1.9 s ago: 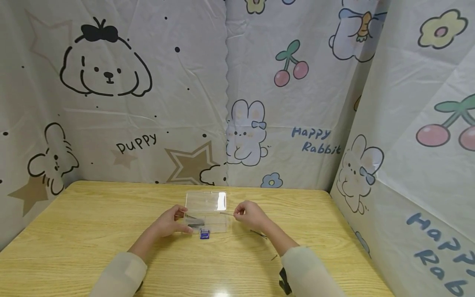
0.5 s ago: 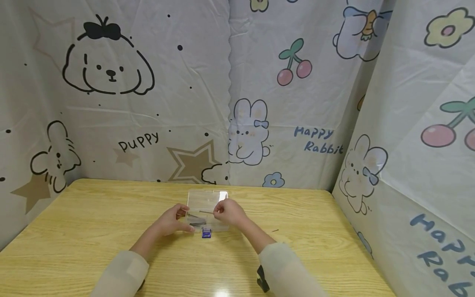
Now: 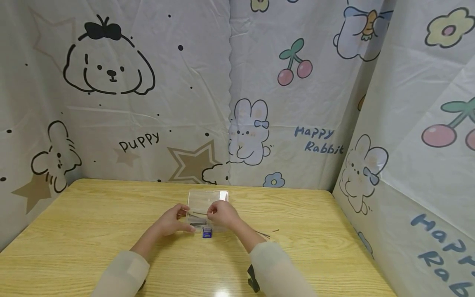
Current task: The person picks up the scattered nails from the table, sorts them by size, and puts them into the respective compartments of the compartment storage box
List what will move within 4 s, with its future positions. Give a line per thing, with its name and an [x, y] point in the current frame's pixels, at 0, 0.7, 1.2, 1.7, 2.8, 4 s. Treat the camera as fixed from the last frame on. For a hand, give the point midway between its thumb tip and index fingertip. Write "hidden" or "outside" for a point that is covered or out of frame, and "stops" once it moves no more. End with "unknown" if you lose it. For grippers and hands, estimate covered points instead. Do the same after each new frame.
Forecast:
right hand: [210, 214] [206, 214] [207, 213] [217, 215] [255, 223] [266, 232]

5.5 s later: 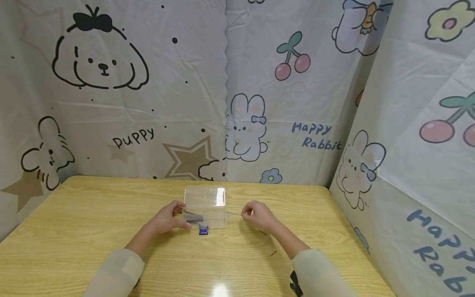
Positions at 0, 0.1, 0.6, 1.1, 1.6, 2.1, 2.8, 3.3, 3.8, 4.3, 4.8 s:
long metal nail: [234, 214] [231, 213] [221, 212] [215, 212] [205, 212] [198, 212] [195, 211] [194, 211] hidden hidden hidden
right hand: [242, 213] [240, 213] [231, 213] [224, 213] [216, 212] [209, 213] [204, 212] [204, 212] [203, 210] [221, 207] [244, 209]

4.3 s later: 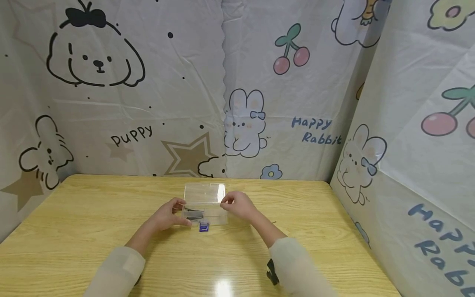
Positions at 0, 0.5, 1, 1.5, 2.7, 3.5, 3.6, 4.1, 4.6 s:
short dark nail: [274, 222] [274, 222] [273, 222] [273, 222] [266, 216] [249, 209] [247, 208] [235, 203] [223, 205]
right hand: [221, 203] [245, 205] [263, 212] [274, 217] [267, 214] [250, 208] [248, 207] [236, 203] [225, 205]

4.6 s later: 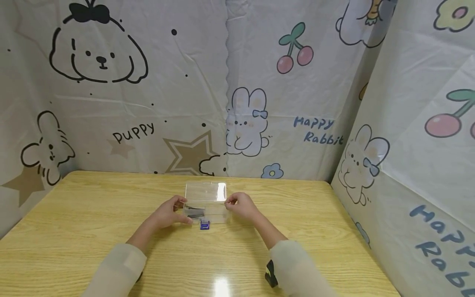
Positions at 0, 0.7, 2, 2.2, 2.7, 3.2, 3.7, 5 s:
short dark nail: [224, 204] [214, 206] hidden hidden hidden hidden hidden hidden
short dark nail: [264, 227] [264, 227] [264, 227] [264, 227] [264, 227] [264, 227] [264, 227] [251, 216]
right hand: [226, 203] [216, 206] [232, 206] [239, 207] [255, 215] [267, 225] [266, 227] [254, 215]

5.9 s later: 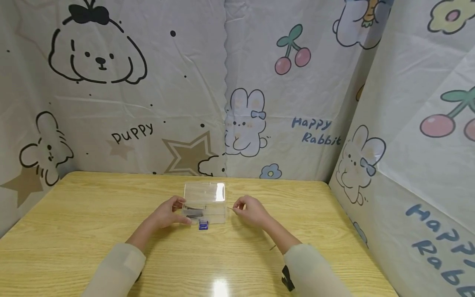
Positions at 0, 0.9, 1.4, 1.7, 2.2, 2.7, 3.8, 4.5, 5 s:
short dark nail: [230, 208] [213, 207] [210, 207] [210, 207] hidden hidden hidden hidden hidden
right hand: [233, 208] [217, 206] [214, 206] [214, 206] [216, 205] [230, 206] [259, 222] [273, 236] [274, 241]

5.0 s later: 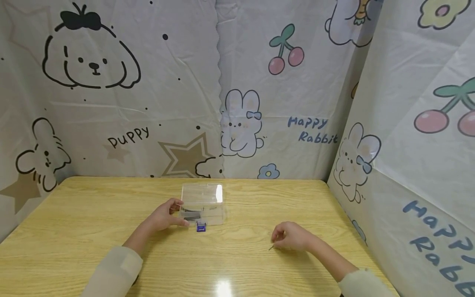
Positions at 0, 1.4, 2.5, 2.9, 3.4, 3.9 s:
short dark nail: [271, 247] [271, 249] [268, 242] [262, 228] [249, 216] hidden
right hand: [272, 241] [270, 244] [267, 237] [263, 225] [251, 214] unknown

